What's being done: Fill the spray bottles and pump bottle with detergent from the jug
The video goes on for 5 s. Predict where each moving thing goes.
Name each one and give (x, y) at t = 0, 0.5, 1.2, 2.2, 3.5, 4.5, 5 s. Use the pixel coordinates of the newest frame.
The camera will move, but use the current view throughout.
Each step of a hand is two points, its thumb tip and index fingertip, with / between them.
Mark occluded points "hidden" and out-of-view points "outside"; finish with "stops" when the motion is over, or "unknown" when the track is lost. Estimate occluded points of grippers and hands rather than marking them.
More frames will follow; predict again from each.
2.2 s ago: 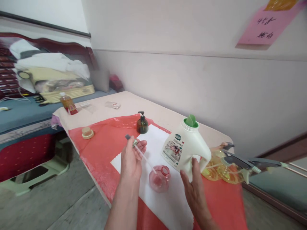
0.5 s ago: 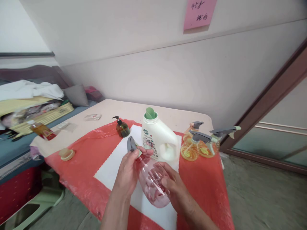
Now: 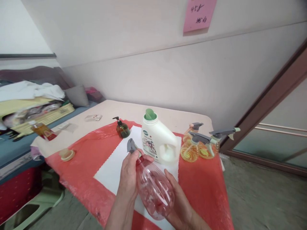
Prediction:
pink transparent spray bottle: (155, 189) (151, 178) (148, 174) (150, 179) (211, 170) (206, 165) (206, 165)
gray trigger spray head with tube: (132, 147) (127, 147) (122, 149) (124, 150) (217, 156) (220, 154) (220, 154)
left hand: (138, 150)/(142, 154) (132, 147)/(136, 152) (129, 147)/(132, 152) (133, 149)/(136, 152) (176, 179)/(175, 170) (153, 161)/(155, 158) (121, 122)/(118, 122)
right hand: (165, 169)/(149, 172) (164, 175)/(152, 173) (154, 192)/(160, 165) (159, 188)/(155, 167) (215, 177)/(209, 156) (176, 198)/(168, 194) unknown

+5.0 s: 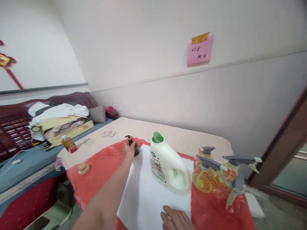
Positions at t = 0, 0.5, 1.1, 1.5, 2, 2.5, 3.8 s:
dark green pump bottle: (134, 149) (132, 162) (159, 211) (147, 203) (155, 209) (154, 221) (148, 209)
black pump head with tube: (129, 139) (114, 148) (137, 176) (126, 173) (132, 177) (136, 177) (110, 169)
left hand: (133, 140)/(130, 139) (123, 147)/(124, 148) (147, 176)/(149, 183) (138, 173)/(141, 179) (147, 178)/(148, 186) (146, 185)/(148, 178) (113, 167)/(115, 168)

